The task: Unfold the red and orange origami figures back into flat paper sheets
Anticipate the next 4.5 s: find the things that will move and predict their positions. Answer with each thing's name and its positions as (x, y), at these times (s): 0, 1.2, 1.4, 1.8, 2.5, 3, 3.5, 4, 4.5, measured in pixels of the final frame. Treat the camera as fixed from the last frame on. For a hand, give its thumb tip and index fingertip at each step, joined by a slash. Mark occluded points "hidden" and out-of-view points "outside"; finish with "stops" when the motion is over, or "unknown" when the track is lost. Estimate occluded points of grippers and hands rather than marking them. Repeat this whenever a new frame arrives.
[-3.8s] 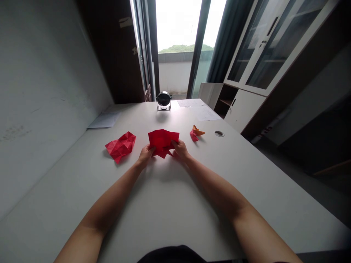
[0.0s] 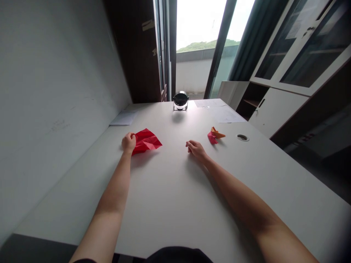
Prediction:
red origami paper sheet: (145, 140) (135, 143) stops
red origami boat paper: (212, 139) (206, 137) (197, 138) (176, 148) (176, 150) (175, 149) stops
left hand: (135, 137)/(135, 136) (153, 146)/(151, 142) (158, 147)/(156, 141) (173, 151)/(173, 150) (172, 151)/(173, 152) stops
right hand: (187, 142)/(187, 147) (208, 140)/(209, 140) (201, 141)/(201, 141) (180, 150)/(179, 151) (181, 151)/(179, 151) (181, 151)/(178, 152) (181, 151)/(178, 152) (180, 152)/(177, 153) (181, 150)/(178, 150)

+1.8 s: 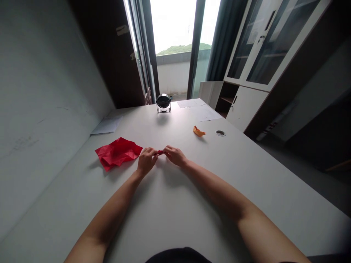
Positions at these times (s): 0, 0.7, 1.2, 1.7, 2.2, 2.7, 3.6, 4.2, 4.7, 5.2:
red origami boat paper: (161, 152) (161, 153) (160, 153) (159, 154) (158, 155) (158, 156) (156, 157) stops
left hand: (158, 155)/(158, 153) (157, 155)/(158, 155) (157, 154)/(159, 155) (156, 155)/(158, 155) (156, 155)/(157, 156) (157, 153)/(156, 156) (150, 149)/(150, 153) stops
right hand: (166, 153)/(164, 154) (166, 153)/(164, 154) (165, 154)/(163, 155) (165, 154)/(163, 156) (165, 155)/(162, 157) (166, 153)/(163, 153) (166, 153)/(162, 150) (162, 159)/(161, 159) stops

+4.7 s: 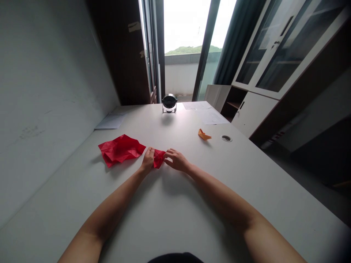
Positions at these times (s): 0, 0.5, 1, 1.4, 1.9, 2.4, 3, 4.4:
red origami boat paper: (159, 158) (159, 158) (159, 158) (159, 159) (159, 158) (159, 158) (162, 156) (167, 148)
right hand: (165, 160)/(164, 160) (166, 161)/(164, 161) (166, 162)/(164, 161) (166, 163)/(166, 159) (166, 160)/(162, 159) (166, 159)/(162, 158) (168, 153)/(167, 155) (177, 146)/(176, 146)

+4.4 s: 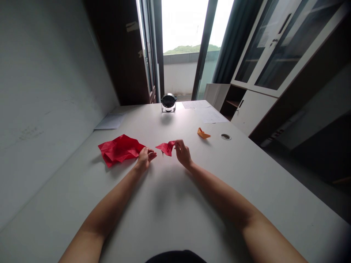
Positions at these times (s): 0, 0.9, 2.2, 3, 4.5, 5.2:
red origami boat paper: (167, 148) (168, 157) (163, 148) (165, 156) (163, 150) (161, 150)
right hand: (177, 145)/(175, 145) (174, 148)/(173, 148) (178, 145)/(176, 145) (175, 147)/(173, 147) (169, 153)/(167, 153) (168, 152)/(168, 150)

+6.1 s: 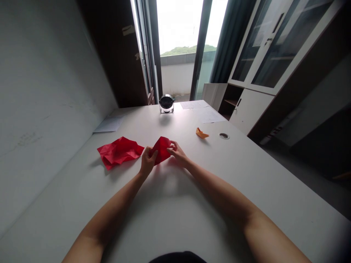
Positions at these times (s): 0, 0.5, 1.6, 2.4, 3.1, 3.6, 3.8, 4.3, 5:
right hand: (168, 148)/(169, 141) (168, 150)/(165, 148) (169, 147)/(169, 150) (169, 148)/(166, 148) (172, 147)/(171, 146) stops

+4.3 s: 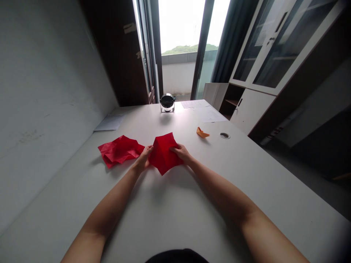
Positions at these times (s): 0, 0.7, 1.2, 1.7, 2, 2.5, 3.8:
red origami boat paper: (164, 153) (162, 153) (160, 150) (135, 150) (123, 151) (126, 148) (122, 148)
orange origami boat: (202, 134) (202, 134) (202, 134) (200, 131) (200, 132) (201, 132) (168, 148)
right hand: (171, 148)/(169, 147) (172, 146)/(171, 145) (174, 143)/(173, 146) (201, 135)/(201, 134) (201, 138)/(202, 135) (199, 137)/(197, 137) (174, 150)/(172, 150)

